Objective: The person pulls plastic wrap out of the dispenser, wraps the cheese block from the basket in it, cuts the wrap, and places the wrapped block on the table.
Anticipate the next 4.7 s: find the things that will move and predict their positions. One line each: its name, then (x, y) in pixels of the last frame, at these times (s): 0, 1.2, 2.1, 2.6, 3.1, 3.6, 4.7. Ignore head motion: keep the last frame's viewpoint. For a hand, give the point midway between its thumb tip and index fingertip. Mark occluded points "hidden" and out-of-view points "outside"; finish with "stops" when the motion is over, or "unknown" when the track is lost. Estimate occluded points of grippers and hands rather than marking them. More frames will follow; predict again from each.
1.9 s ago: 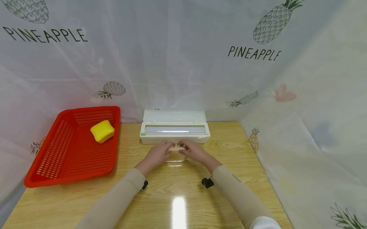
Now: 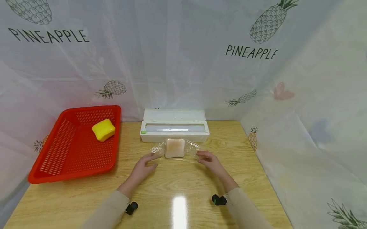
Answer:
left hand: (158, 163) (150, 151) (151, 150) (154, 152) (152, 152) (150, 151) (143, 149)
right hand: (200, 159) (206, 150) (203, 150) (202, 150) (203, 150) stops

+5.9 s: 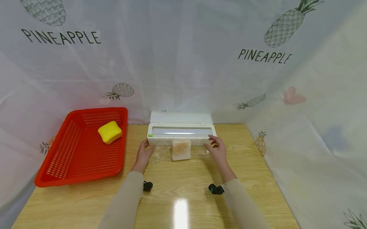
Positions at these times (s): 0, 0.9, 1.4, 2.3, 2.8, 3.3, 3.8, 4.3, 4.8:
green slide cutter: (150, 135) (150, 135) (149, 137) (153, 135) (154, 135) (154, 136) (156, 135) (162, 135) (166, 135)
right hand: (208, 141) (154, 135) (148, 137) (152, 137) (152, 137) (152, 137) (155, 137) (160, 138) (164, 138)

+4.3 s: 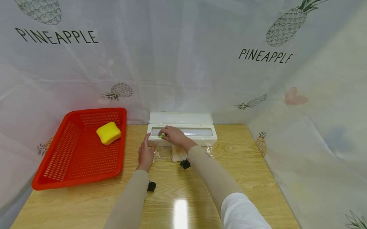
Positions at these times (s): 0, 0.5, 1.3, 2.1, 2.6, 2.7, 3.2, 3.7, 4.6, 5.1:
green slide cutter: (162, 135) (166, 136) (180, 136) (184, 135) (193, 135) (198, 136) (202, 136) (205, 136) (211, 135) (212, 135)
right hand: (159, 138) (163, 138) (178, 138) (182, 138) (191, 137) (196, 137) (201, 138) (204, 138) (211, 136) (214, 137)

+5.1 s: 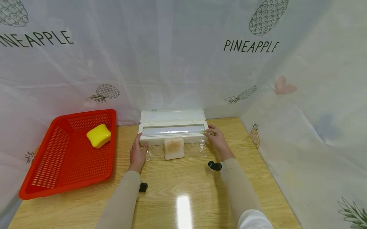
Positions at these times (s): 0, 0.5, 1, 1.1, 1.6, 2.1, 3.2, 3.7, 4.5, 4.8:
toast-like square block: (174, 148) (174, 148) (174, 148) (174, 148) (174, 148) (174, 149) (167, 152) (162, 157) (158, 157) (161, 162)
clear plastic wrap sheet: (175, 149) (175, 149) (175, 149) (175, 149) (175, 149) (174, 149) (167, 153) (165, 163) (161, 165) (163, 168)
left hand: (144, 139) (143, 139) (143, 139) (143, 139) (142, 139) (142, 139) (149, 156) (151, 162) (148, 163) (152, 166)
right hand: (207, 133) (208, 133) (191, 128) (184, 132) (172, 142) (171, 143) (173, 143) (180, 153) (190, 183) (195, 189)

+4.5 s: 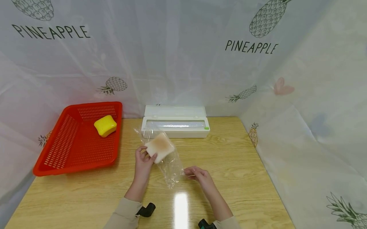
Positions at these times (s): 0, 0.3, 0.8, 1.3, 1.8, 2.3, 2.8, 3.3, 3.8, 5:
toast-like square block: (160, 148) (163, 153) (164, 159) stops
clear plastic wrap sheet: (162, 155) (164, 159) (164, 164) (164, 164) (163, 164) (163, 164) (163, 164) (163, 167) (163, 163) (162, 156)
left hand: (151, 152) (154, 156) (156, 160) (154, 176) (157, 190) (159, 192) (160, 195) (160, 198) (159, 191) (155, 157)
right hand: (189, 172) (193, 179) (192, 178) (185, 181) (179, 185) (176, 186) (176, 188) (176, 193) (175, 186) (171, 156)

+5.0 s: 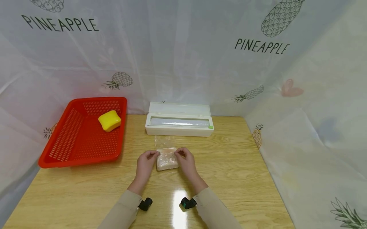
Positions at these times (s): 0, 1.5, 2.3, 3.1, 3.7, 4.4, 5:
toast-like square block: (167, 159) (167, 159) (168, 161) (169, 165) (179, 153) (157, 143) (167, 155)
clear plastic wrap sheet: (166, 154) (167, 155) (167, 156) (170, 160) (181, 149) (163, 143) (170, 159)
left hand: (159, 155) (163, 156) (162, 161) (165, 165) (173, 164) (155, 148) (163, 153)
right hand: (175, 154) (171, 156) (171, 161) (175, 168) (181, 162) (172, 168) (183, 156)

